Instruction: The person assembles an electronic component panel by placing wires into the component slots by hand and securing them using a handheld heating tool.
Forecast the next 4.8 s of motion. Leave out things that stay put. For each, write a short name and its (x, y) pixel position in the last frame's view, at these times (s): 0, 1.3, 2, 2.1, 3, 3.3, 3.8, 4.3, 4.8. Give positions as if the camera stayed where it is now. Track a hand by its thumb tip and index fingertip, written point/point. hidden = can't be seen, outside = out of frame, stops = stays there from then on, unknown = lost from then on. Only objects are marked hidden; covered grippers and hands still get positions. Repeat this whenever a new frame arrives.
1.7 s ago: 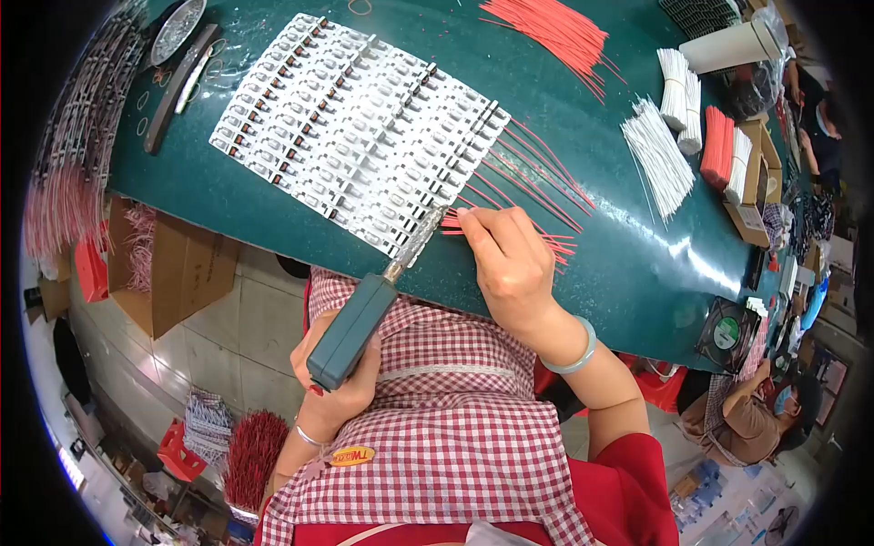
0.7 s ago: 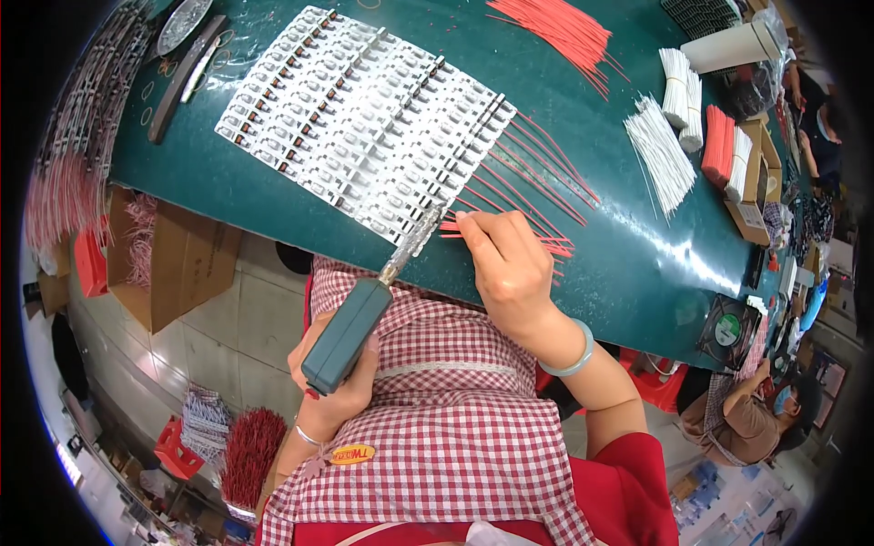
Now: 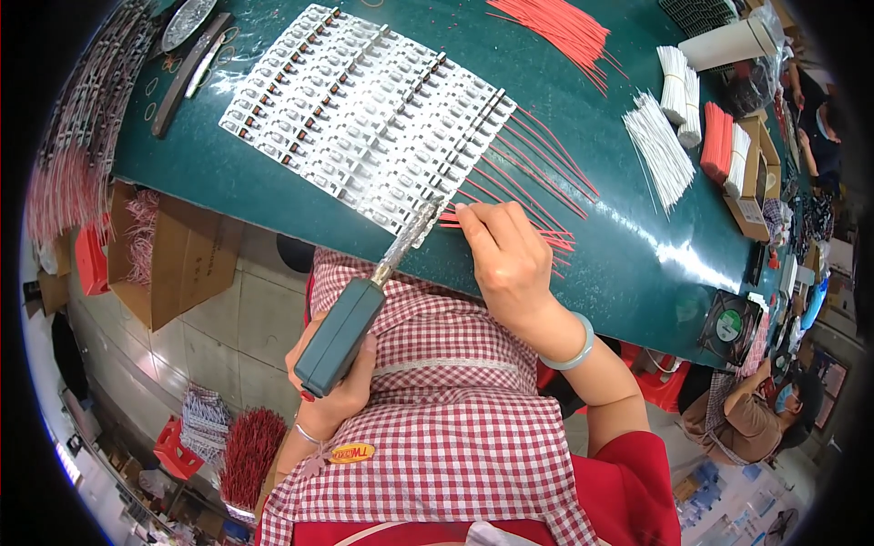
dark green soldering gun: (343, 330) (337, 339) (349, 337) (350, 338) (332, 350) (342, 350) (284, 372) (267, 254) (299, 226)
small bunch of red wires: (505, 229) (498, 241) (493, 250) (494, 251) (487, 259) (487, 259) (485, 259) (548, 156) (563, 54)
left hand: (363, 346)/(357, 327) (360, 352)/(352, 336) (362, 351)/(357, 334) (363, 350)/(358, 333) (354, 362)/(344, 344) (357, 359)/(349, 343) (320, 370)/(304, 353) (314, 287)/(287, 234) (350, 261)/(325, 210)
right hand: (472, 230)/(465, 206) (467, 240)/(457, 216) (460, 249)/(450, 228) (460, 249)/(449, 228) (455, 259)/(443, 241) (455, 258)/(443, 241) (455, 262)/(442, 239) (538, 154)/(528, 141) (573, 73)/(573, 48)

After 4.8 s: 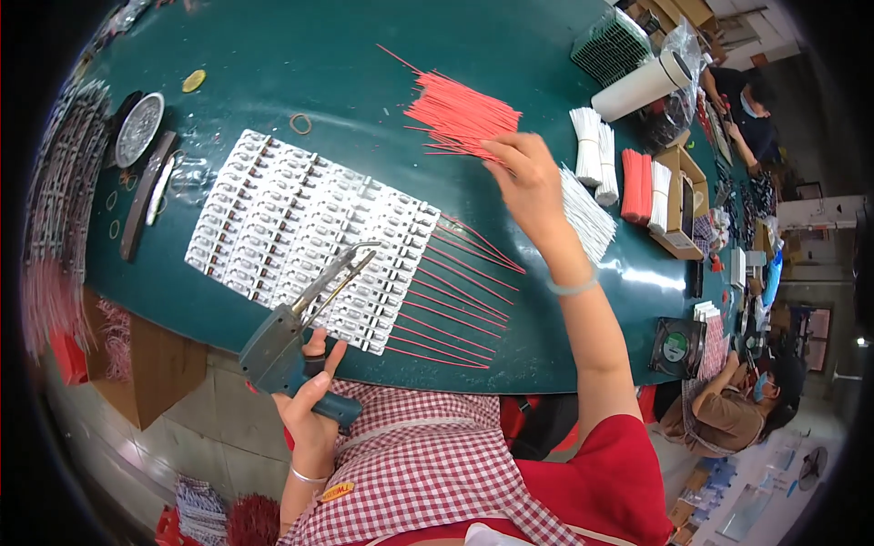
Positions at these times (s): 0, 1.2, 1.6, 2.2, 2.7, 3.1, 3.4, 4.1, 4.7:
dark green soldering gun: (273, 349) (202, 373) hidden (324, 320) (371, 320) (367, 328) (352, 339) (368, 341) (349, 357)
small bunch of white wires: hidden (588, 216) (549, 195) (490, 245) (489, 243) (490, 244) (489, 244) (487, 252) (488, 253)
left hand: (322, 375)/(292, 331) (253, 398)/(214, 347) unknown
right hand: (489, 166)/(487, 143) (569, 214)/(561, 203) (522, 228)/(513, 222) (459, 246)/(451, 227) (459, 247)/(448, 227) (459, 247)/(449, 226) (458, 245)/(450, 228) (454, 261)/(448, 235) (453, 260)/(447, 234)

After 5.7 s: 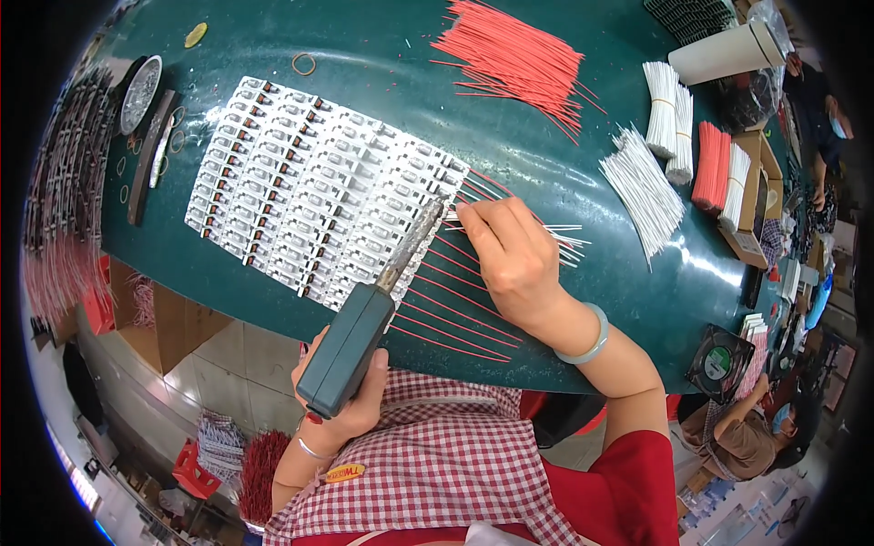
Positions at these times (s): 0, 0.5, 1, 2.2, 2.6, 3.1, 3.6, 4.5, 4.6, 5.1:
dark green soldering gun: (348, 344) (356, 347) (360, 346) (359, 355) (346, 364) (358, 363) (347, 370) (356, 370) (349, 374) (346, 379)
small bunch of white wires: (518, 233) (508, 241) (510, 242) (505, 256) (506, 258) (497, 267) (496, 267) (491, 277) (491, 278) (486, 287)
left hand: (380, 356)/(370, 339) (380, 363)/(374, 346) (379, 365)/(373, 348) (376, 372)/(370, 356) (372, 378)/(365, 361) (376, 381)/(370, 363) (371, 384)/(362, 365) (374, 383)/(365, 367) (372, 387)/(362, 369) (371, 392)/(361, 372)
right hand: (477, 236)/(467, 207) (475, 247)/(458, 217) (469, 247)/(460, 215) (469, 259)/(452, 231) (466, 263)/(457, 233) (463, 268)/(444, 245) (463, 266)/(444, 245) (456, 279)/(440, 257) (457, 277)/(438, 257) (450, 285)/(434, 268)

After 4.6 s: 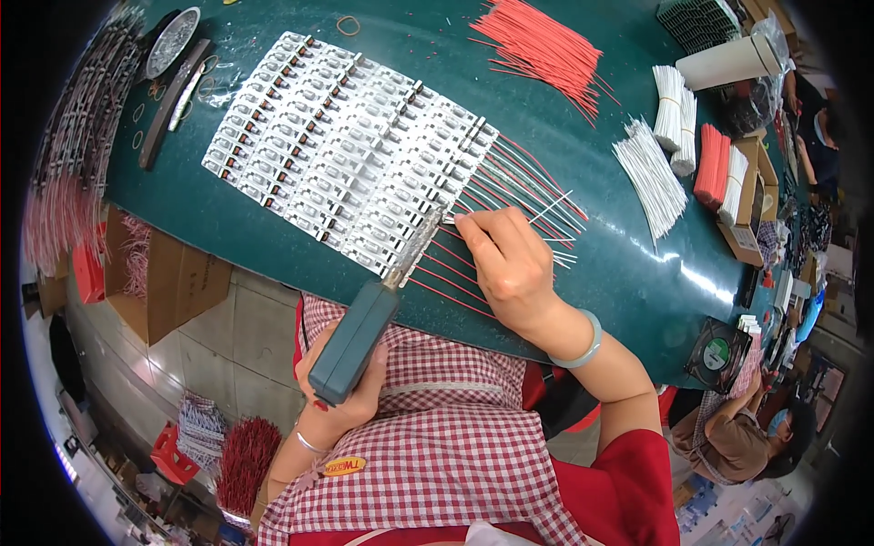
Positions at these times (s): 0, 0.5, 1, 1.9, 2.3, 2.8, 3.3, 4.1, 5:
dark green soldering gun: (356, 337) (351, 344) (362, 343) (357, 351) (354, 354) (346, 358) (355, 358) (349, 366) (336, 372)
small bunch of white wires: (512, 242) (506, 250) (503, 253) (499, 262) (498, 263) (492, 269) (490, 272) (486, 280) (487, 280)
left hand: (379, 353)/(371, 332) (376, 360)/(367, 338) (378, 361)/(372, 345) (373, 365)/(367, 348) (374, 369)/(367, 355) (369, 374)/(362, 356) (371, 374)/(365, 361) (369, 380)/(360, 363) (362, 383)/(352, 367)
right hand: (477, 241)/(463, 216) (470, 248)/(458, 226) (470, 249)/(456, 226) (464, 255)/(450, 236) (463, 255)/(449, 237) (458, 261)/(444, 247) (456, 263)/(442, 249) (453, 267)/(442, 256) (453, 270)/(440, 258)

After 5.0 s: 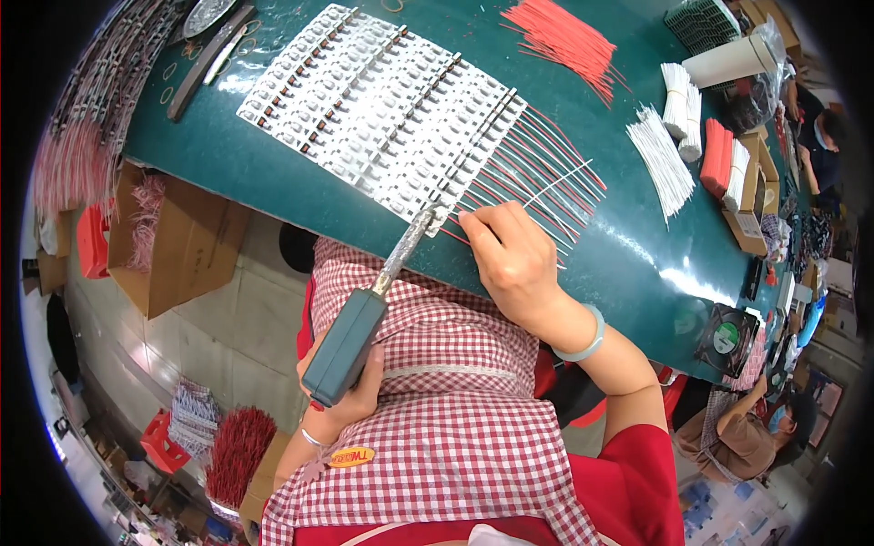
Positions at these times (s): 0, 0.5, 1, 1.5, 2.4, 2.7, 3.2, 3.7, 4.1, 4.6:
dark green soldering gun: (347, 341) (335, 343) (345, 343) (360, 336) (313, 336) (300, 343) (310, 348) (347, 352) (352, 347) (307, 356)
single white wire: (544, 191) (550, 199) (499, 248) (498, 255) (493, 253) (493, 253) hidden hidden hidden hidden
single white wire: hidden hidden hidden hidden hidden (657, 160) (526, 256) (486, 272) stops
left hand: (374, 354)/(364, 336) (369, 353)/(358, 337) (368, 360)/(360, 343) (375, 353)/(371, 339) (345, 341)/(332, 314) (343, 345)/(329, 313) (352, 361)/(327, 324) (370, 365)/(362, 347) (370, 359)/(362, 342) (344, 356)/(332, 327)
right hand: (476, 233)/(466, 216) (530, 216)/(524, 207) (460, 239)/(460, 234) (461, 240)/(461, 233) (634, 153)/(636, 148) (631, 146)/(634, 145) (486, 233)/(490, 227) (459, 250)/(460, 246) unknown

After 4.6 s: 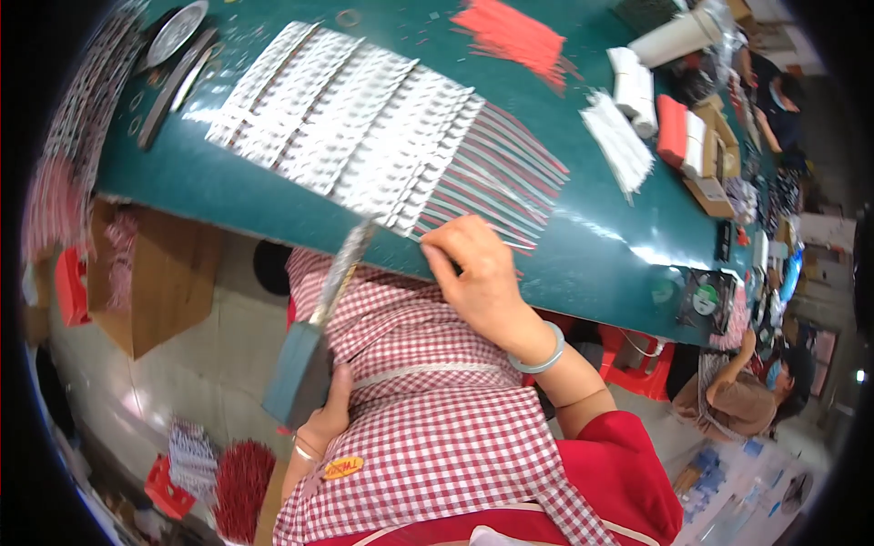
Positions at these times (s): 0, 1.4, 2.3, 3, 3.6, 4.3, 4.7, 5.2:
dark green soldering gun: (298, 371) (251, 279) (331, 210) (342, 212) (333, 229) (340, 237) (327, 241) (338, 235)
small bunch of white wires: hidden (594, 109) (491, 117) (491, 119) (485, 125) (487, 127) (488, 124) (483, 132)
left hand: (334, 367)/(318, 340) (309, 281)/(285, 241) (362, 230)/(352, 217) (367, 234)/(360, 216) (359, 251)/(351, 229) stops
right hand: (430, 247)/(432, 242) (560, 137)/(558, 135) (463, 132)/(449, 101) (459, 132)/(449, 102) (453, 141)/(444, 106) (449, 141)/(442, 110) (455, 140)/(445, 105) (450, 146)/(434, 115)

